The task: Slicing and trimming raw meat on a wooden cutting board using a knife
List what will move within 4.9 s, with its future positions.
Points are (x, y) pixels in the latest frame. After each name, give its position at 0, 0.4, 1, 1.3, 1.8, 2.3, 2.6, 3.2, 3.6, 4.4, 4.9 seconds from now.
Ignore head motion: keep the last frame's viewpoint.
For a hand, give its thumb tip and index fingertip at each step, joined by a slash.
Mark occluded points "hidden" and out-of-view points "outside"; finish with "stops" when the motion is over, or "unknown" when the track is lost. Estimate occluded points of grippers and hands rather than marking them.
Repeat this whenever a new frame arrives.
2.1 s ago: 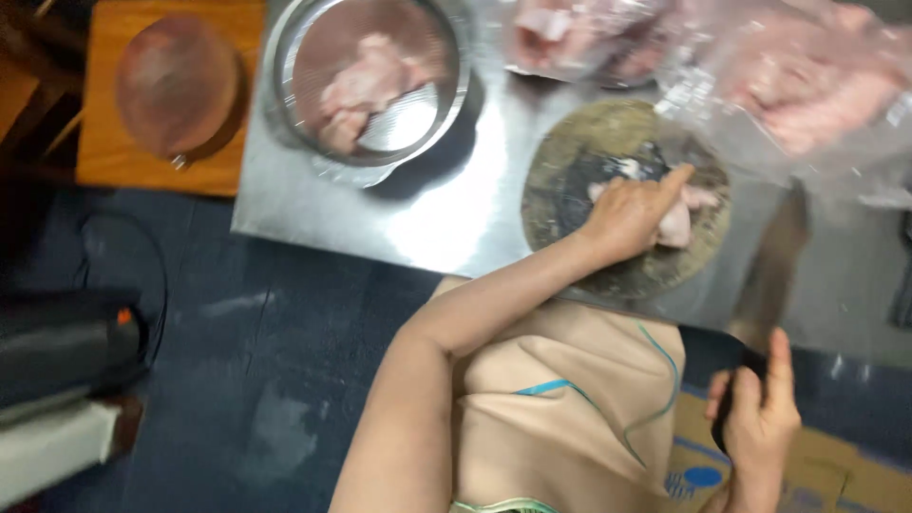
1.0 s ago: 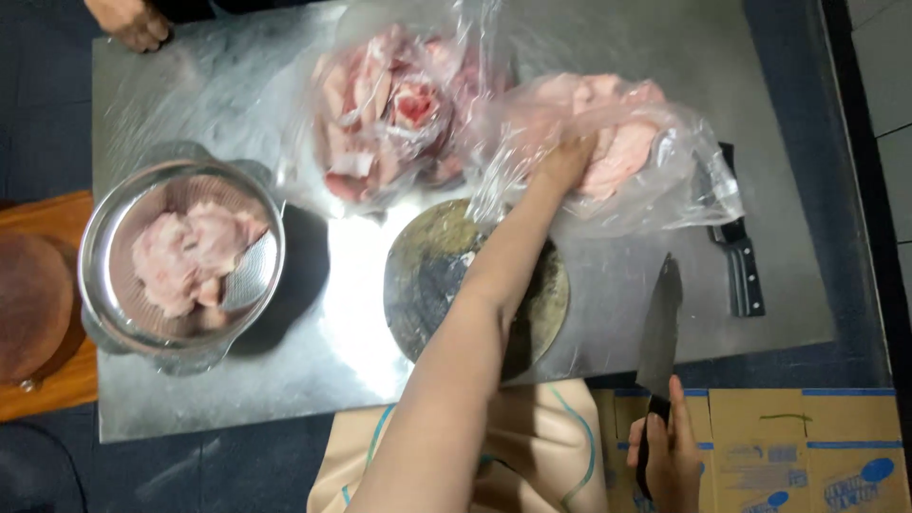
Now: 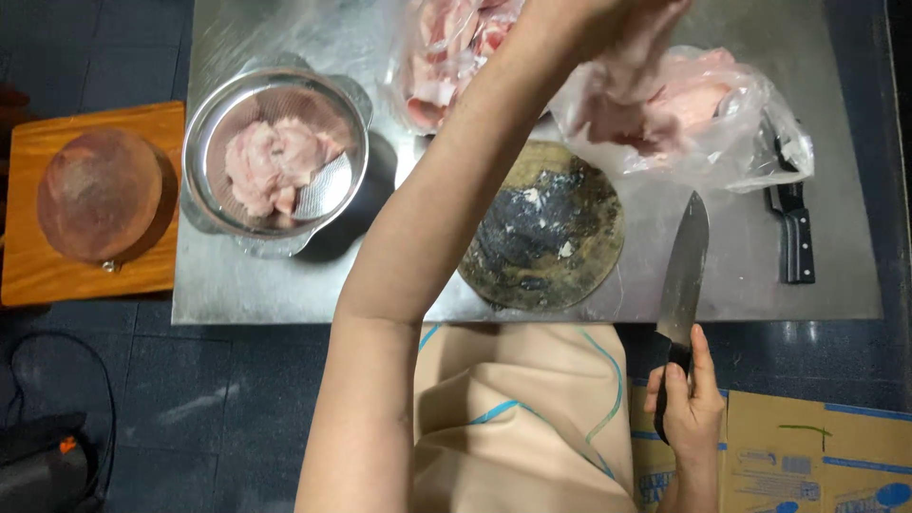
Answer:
large black-handled kitchen knife: (681, 299) (659, 309) (580, 241) (597, 273) (554, 280) (595, 279) (600, 287) (608, 277) (648, 277) (575, 272) (490, 236)
fatty raw meat piece with a red patch: (577, 164) (522, 217) (535, 211) (538, 224) (552, 212) (551, 208) (544, 224) (530, 214) (576, 175) (551, 214) (558, 216)
right hand: (675, 369)/(699, 329) (660, 377)/(680, 336) (597, 304)/(595, 260) (613, 339)/(614, 297) (582, 349)/(576, 305) (605, 353)/(616, 309) (609, 357)/(619, 317) (617, 354)/(630, 313) (638, 350)/(661, 312) (593, 344)/(594, 301) (526, 290)/(510, 254)

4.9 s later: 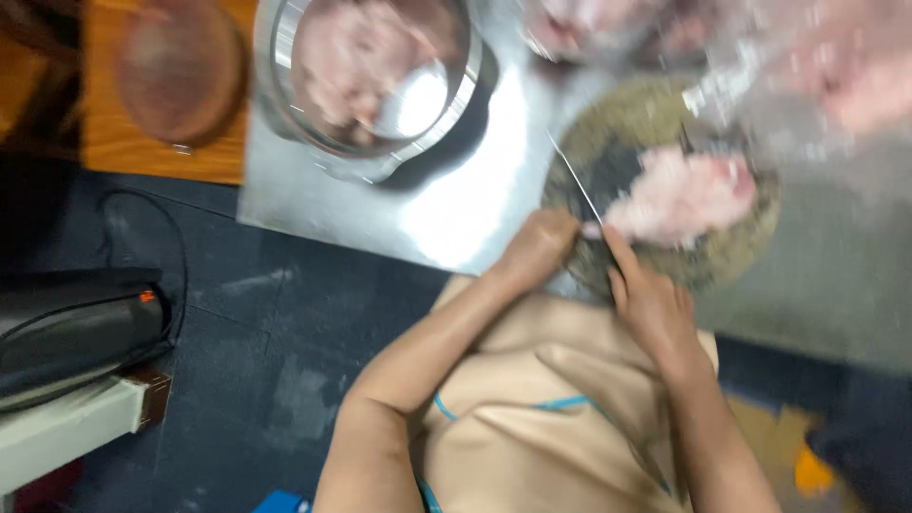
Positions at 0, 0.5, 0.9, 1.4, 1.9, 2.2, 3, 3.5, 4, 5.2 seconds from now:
large black-handled kitchen knife: (591, 204) (657, 296) (661, 291) (613, 225) (649, 288) (603, 221) (659, 295) (629, 223) (646, 215) (695, 288)
left hand: (571, 235)/(570, 238) (561, 227)/(566, 233) (573, 214)/(577, 230) (574, 247)/(575, 251) (568, 241)/(568, 245) (569, 246)/(569, 257) (540, 229)/(542, 225) (539, 237)/(541, 231) (543, 242)/(546, 235) (543, 92)/(547, 100)
right hand: (619, 276)/(610, 230) (674, 353)/(675, 312) (681, 350)/(682, 300) (633, 296)/(634, 243) (665, 341)/(669, 296) (624, 288)/(621, 237) (687, 362)/(682, 308) (652, 291)/(654, 242) (653, 302)/(663, 251) (693, 372)/(714, 327)

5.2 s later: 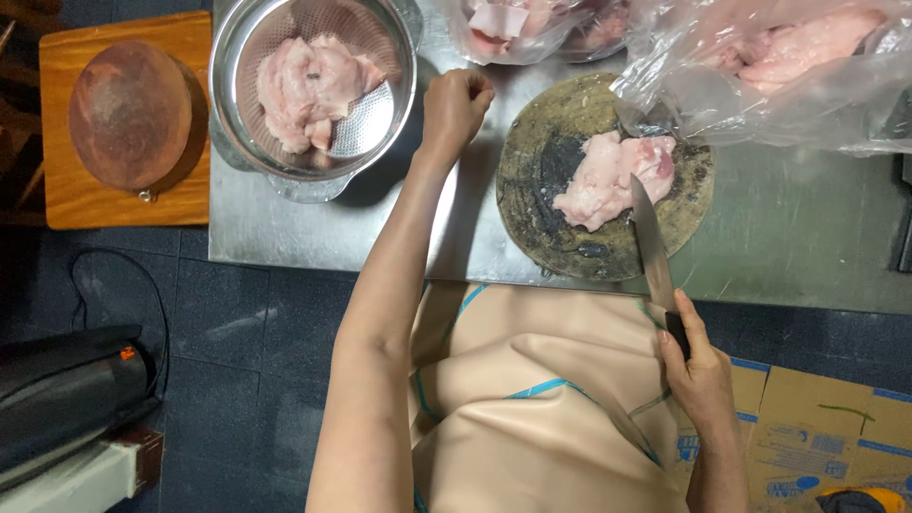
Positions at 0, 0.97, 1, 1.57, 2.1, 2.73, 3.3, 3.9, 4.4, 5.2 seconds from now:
large black-handled kitchen knife: (654, 259) (672, 266) (671, 264) (683, 256) (693, 259) (689, 255) (643, 242) (688, 261) (687, 257) (705, 262)
fatty raw meat piece with a red patch: (613, 178) (613, 178) (613, 178) (613, 178) (623, 176) (602, 182) (590, 196) (613, 192) (585, 193) (616, 191)
left hand: (485, 95)/(491, 102) (492, 112)/(495, 103) (492, 113)/(495, 104) (487, 132)/(488, 99) (585, 198)/(574, 153) (524, 217)/(528, 161) (509, 245)/(505, 235) (593, 172)/(590, 179) (503, 110)/(485, 139) (588, 180)/(583, 182)
right hand: (664, 339)/(678, 294) (673, 335)/(688, 294) (672, 336)/(687, 295) (680, 338)/(703, 299) (684, 331)/(710, 294) (683, 330)/(707, 290) (659, 324)/(668, 280) (685, 339)/(706, 297) (681, 336)/(704, 296) (694, 339)/(721, 301)

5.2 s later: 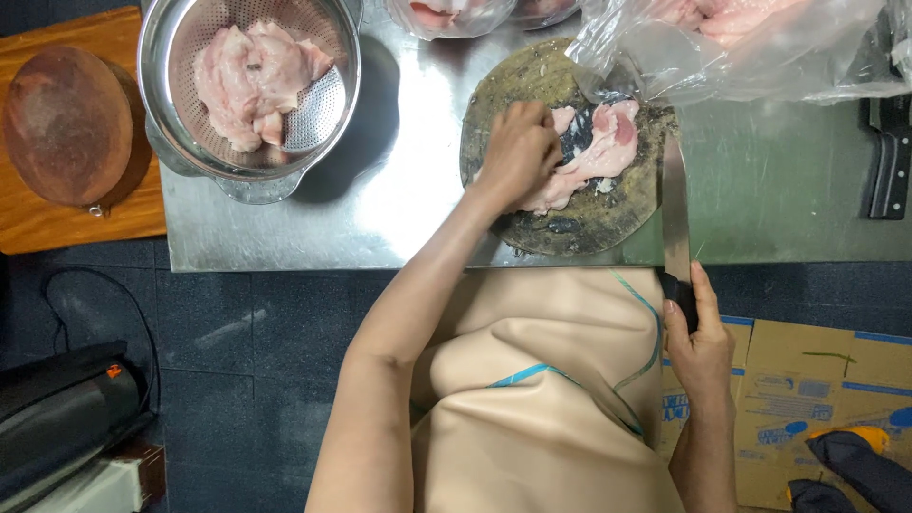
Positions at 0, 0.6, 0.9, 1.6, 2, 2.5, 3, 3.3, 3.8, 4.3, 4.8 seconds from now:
large black-handled kitchen knife: (677, 228) (666, 224) (658, 223) (547, 234) (538, 191) (547, 192) (595, 253) (584, 213) (505, 172) (553, 249) (585, 235)
fatty raw meat piece with a red patch: (584, 162) (556, 167) (556, 167) (575, 165) (582, 158) (584, 158) (573, 168) (566, 171) (568, 173) (565, 171) (565, 157)
left hand: (555, 154)/(550, 157) (422, 90)/(449, 110) (451, 102)/(458, 128) (506, 204)/(500, 180) (515, 187)/(516, 192) (517, 170)/(511, 172) (503, 190)/(506, 177) (506, 203)/(504, 194) (514, 224)/(512, 219) (462, 137)/(471, 145) (486, 141)/(492, 156)
right hand: (672, 306)/(696, 265) (666, 302)/(689, 261) (659, 301)/(682, 260) (584, 313)/(577, 272) (563, 258)/(558, 210) (576, 272)/(565, 223) (619, 321)/(613, 266) (610, 296)/(604, 244) (546, 250)/(529, 207) (595, 324)/(578, 279) (611, 317)/(609, 263)

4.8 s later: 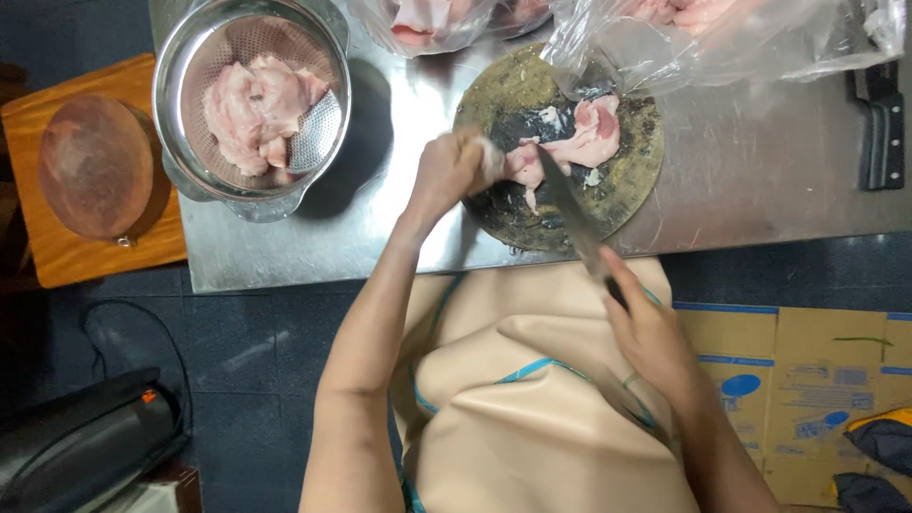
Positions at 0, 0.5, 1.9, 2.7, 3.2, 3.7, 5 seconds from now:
large black-handled kitchen knife: (579, 225) (489, 158) (672, 195) (675, 193) (674, 186) (659, 178) (680, 186)
fatty raw meat piece with a red patch: (553, 151) (546, 157) (564, 142) (210, 86) (310, 122) (304, 129) (304, 129)
left hand: (475, 142)/(483, 156) (461, 225)/(473, 240) (566, 173)/(532, 123) (313, 66)/(316, 76) (251, 90)/(260, 80) (235, 72)/(247, 74) (485, 136)/(489, 65)
right hand: (609, 303)/(604, 250) (533, 213)/(516, 174) (671, 270)/(691, 220) (668, 270)/(698, 217) (668, 269)/(701, 216) (660, 262)/(689, 209) (665, 263)/(698, 216)

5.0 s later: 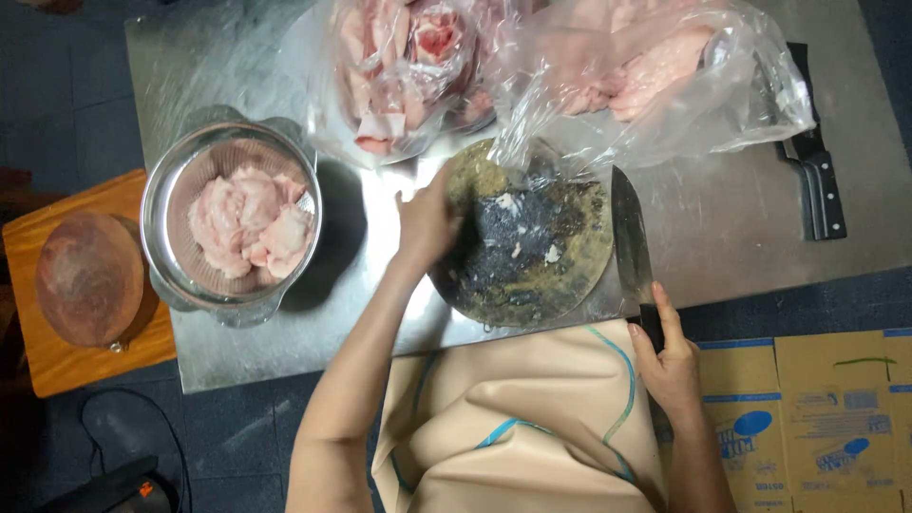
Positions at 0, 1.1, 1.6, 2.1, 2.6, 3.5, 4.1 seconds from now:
large black-handled kitchen knife: (636, 256) (682, 265) (692, 278) (608, 281) (608, 216) (610, 243) (526, 286)
long stringy strip of raw meat: hidden (596, 69) (620, 130) (478, 215) (505, 229) (526, 182) (523, 214)
left hand: (453, 223)/(448, 162) (603, 24)/(604, 77) (615, 86)/(628, 65) (433, 234)/(435, 221) (521, 287)/(539, 266) (537, 178)/(525, 121) (498, 256)/(469, 233)
right hand: (634, 330)/(656, 283) (671, 339)/(703, 299) (681, 355)/(715, 310) (622, 357)/(633, 307) (626, 278)/(628, 227) (632, 329)/(642, 279) (572, 351)/(557, 311)

